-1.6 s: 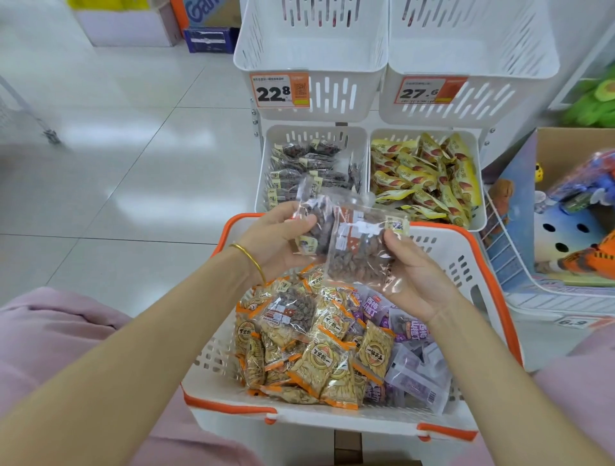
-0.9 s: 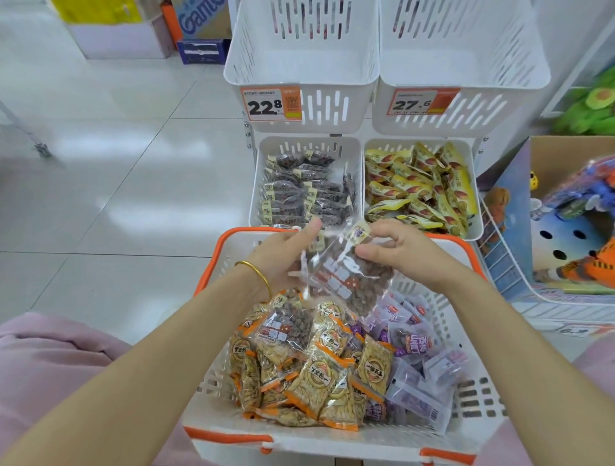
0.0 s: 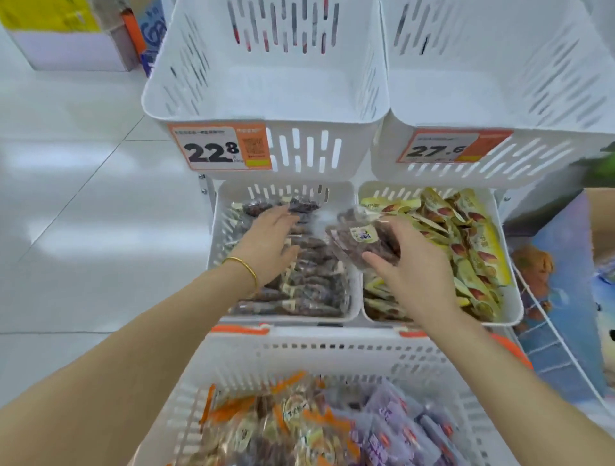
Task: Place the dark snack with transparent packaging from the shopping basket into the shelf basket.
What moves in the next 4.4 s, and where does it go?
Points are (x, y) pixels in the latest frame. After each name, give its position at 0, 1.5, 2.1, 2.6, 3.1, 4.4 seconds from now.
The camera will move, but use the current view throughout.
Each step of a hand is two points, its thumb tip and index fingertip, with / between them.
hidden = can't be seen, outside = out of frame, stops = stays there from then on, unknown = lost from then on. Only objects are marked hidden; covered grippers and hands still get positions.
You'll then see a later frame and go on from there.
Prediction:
clear packet of dark snacks: (361, 241) (315, 199) (313, 204) (309, 204) (308, 207) hidden
clear packet of dark snacks: (272, 452) hidden hidden hidden hidden outside
left hand: (299, 240)/(297, 208) (291, 228)/(283, 206) (287, 225)/(289, 211) (287, 219)/(292, 215) (281, 222)/(285, 209) outside/(220, 438)
right hand: (365, 250)/(377, 216) (323, 220)/(317, 191) (304, 224)/(309, 201) (297, 226)/(308, 202) (321, 217)/(329, 197) outside/(267, 435)

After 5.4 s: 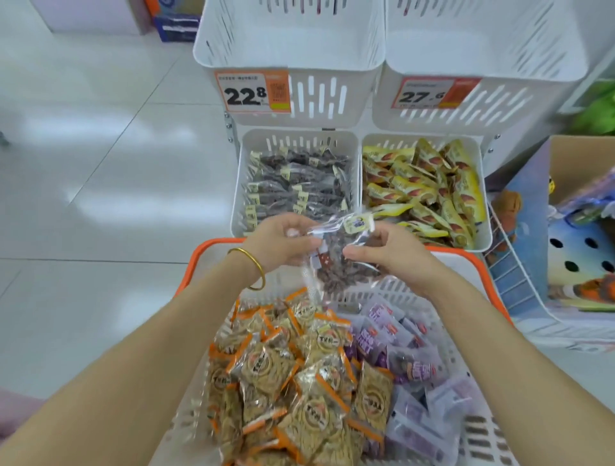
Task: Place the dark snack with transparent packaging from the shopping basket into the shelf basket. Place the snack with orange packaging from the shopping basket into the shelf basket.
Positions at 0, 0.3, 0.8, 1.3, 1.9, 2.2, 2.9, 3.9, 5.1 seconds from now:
clear packet of dark snacks: (341, 256) (378, 170) (342, 170) (340, 171) (337, 166) (333, 164) (333, 179) stops
orange-edged snack packet: hidden hidden hidden hidden hidden hidden hidden (323, 346) (287, 156)
left hand: (319, 238)/(320, 226) (308, 190)/(310, 169) (308, 205)/(310, 180) (315, 197)/(311, 167) (317, 195)/(313, 163) (308, 189)/(310, 163) (301, 192)/(302, 172) (263, 365)/(245, 341) (295, 160)/(282, 135)
right hand: (341, 248)/(349, 243) (364, 168)/(380, 165) (335, 175)/(347, 166) (338, 176)/(345, 167) (336, 168)/(346, 145) (311, 185)/(332, 164) (307, 195)/(326, 179) (321, 354)/(340, 334) (279, 94)/(295, 68)

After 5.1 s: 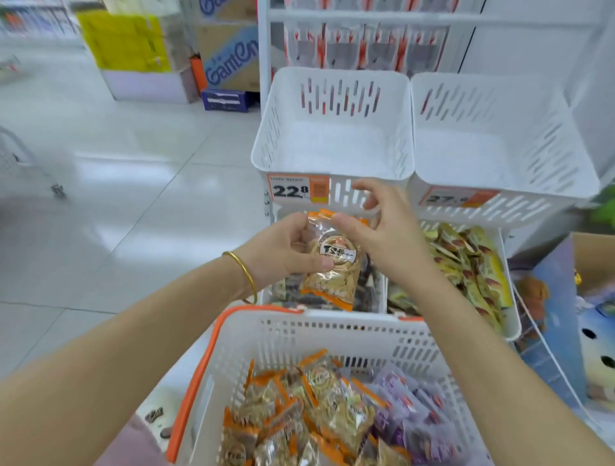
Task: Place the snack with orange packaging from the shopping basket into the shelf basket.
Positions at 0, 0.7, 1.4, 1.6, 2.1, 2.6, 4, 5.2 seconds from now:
22.8 price tag: (299, 188) (293, 181) (361, 296) (361, 296) (362, 275) (302, 238) (289, 186) (297, 189)
left hand: (341, 269)/(326, 237) (268, 192)/(262, 148) (267, 247)/(269, 214) (288, 266)/(297, 236) (315, 268)/(316, 249) (294, 233)/(310, 221) (261, 170)/(244, 160) (257, 419)/(259, 374)
right hand: (331, 214)/(343, 190) (279, 169)/(285, 170) (331, 222)/(320, 222) (380, 273)/(374, 260) (376, 270)/(377, 264) (326, 230)/(321, 200) (316, 178)/(317, 165) (342, 387)/(342, 374)

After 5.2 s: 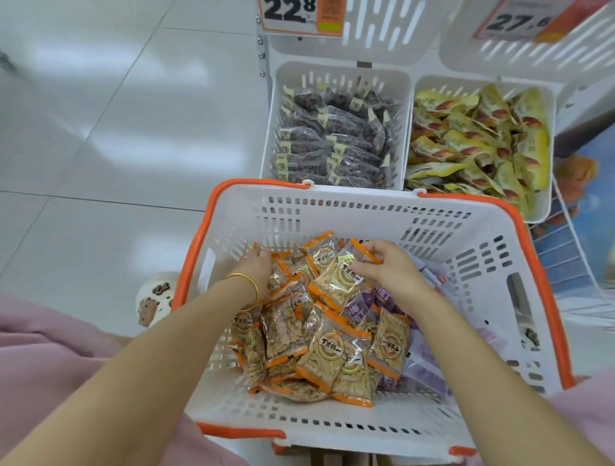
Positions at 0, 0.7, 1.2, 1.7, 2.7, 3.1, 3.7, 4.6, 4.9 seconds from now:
orange-edged snack packet: (341, 276) (356, 281) (350, 286) (351, 275) outside outside outside outside outside
orange-edged snack packet: (277, 276) (300, 277) (304, 285) (330, 258) outside outside outside outside hidden
left hand: (262, 294)/(262, 256) (306, 254)/(318, 244) (287, 292)/(303, 250) (326, 242)/(316, 242) outside outside (276, 1)/outside (259, 6)/outside (290, 183)/(299, 143)
right hand: (350, 264)/(351, 253) (357, 263)/(356, 261) (356, 275)/(351, 270) (355, 250)/(351, 246) outside outside outside outside (359, 205)/(352, 203)

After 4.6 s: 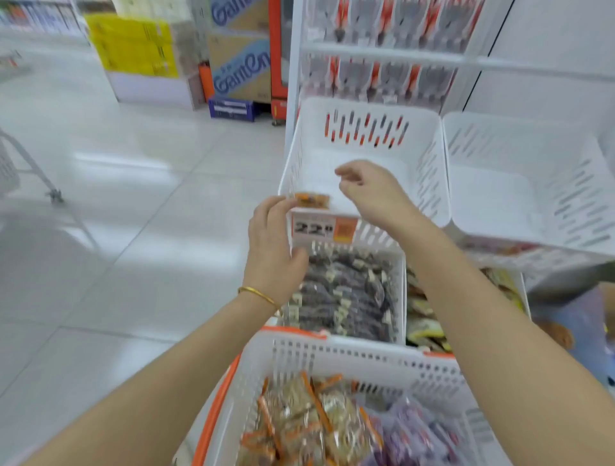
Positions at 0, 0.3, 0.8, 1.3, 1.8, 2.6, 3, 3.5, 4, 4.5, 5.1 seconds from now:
orange-edged snack packet: hidden (353, 452) (347, 446) (406, 453) (404, 380) (365, 185) (347, 209) hidden hidden hidden hidden
orange-edged snack packet: hidden (336, 413) (336, 413) (364, 372) (378, 344) (359, 188) (342, 211) hidden hidden hidden hidden
orange-edged snack packet: hidden hidden hidden hidden (285, 398) (285, 398) (285, 398) (285, 398) (285, 398) (290, 402) (370, 359)
orange-edged snack packet: hidden hidden hidden hidden hidden hidden hidden hidden (296, 442) (296, 442) (354, 396)
left hand: (297, 247)/(296, 202) (308, 363)/(317, 325) (297, 386)/(306, 353) (366, 371)/(360, 381) (417, 374)/(389, 315) (311, 222)/(310, 183) (311, 239)/(315, 201) (310, 248)/(314, 212) (287, 404)/(292, 359) (273, 395)/(277, 356) (345, 404)/(341, 395)
right hand: (344, 178)/(336, 166) (370, 380)/(363, 374) (340, 416)/(349, 418) (404, 395)/(410, 395) (392, 312)/(390, 285) (374, 174)/(378, 169) (357, 209)/(343, 213) (377, 186)/(356, 180) (323, 427)/(327, 413) (299, 400)/(313, 395) (389, 375)/(398, 380)

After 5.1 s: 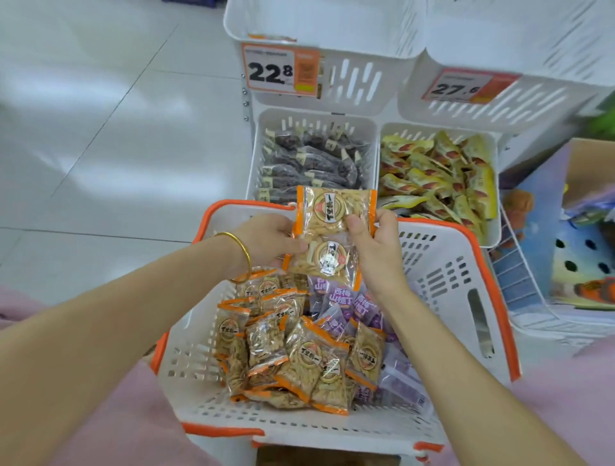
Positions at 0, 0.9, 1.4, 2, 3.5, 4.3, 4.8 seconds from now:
orange-edged snack packet: (334, 211) (373, 201) (369, 206) (358, 189) (306, 46) (311, 32) hidden
orange-edged snack packet: (324, 259) (319, 223) (307, 193) (333, 168) (300, 53) (308, 35) hidden
left hand: (307, 245)/(305, 243) (310, 195)/(317, 190) (285, 185)/(292, 176) (332, 208)/(348, 174) (275, 64)/(282, 12) (281, 256)/(283, 215) (278, 282)/(280, 254)
right hand: (349, 214)/(357, 217) (372, 223)/(386, 204) (375, 216)/(377, 204) (350, 200)/(361, 199) (305, 43)/(307, 38) (325, 271)/(323, 269) (303, 353)/(313, 332)

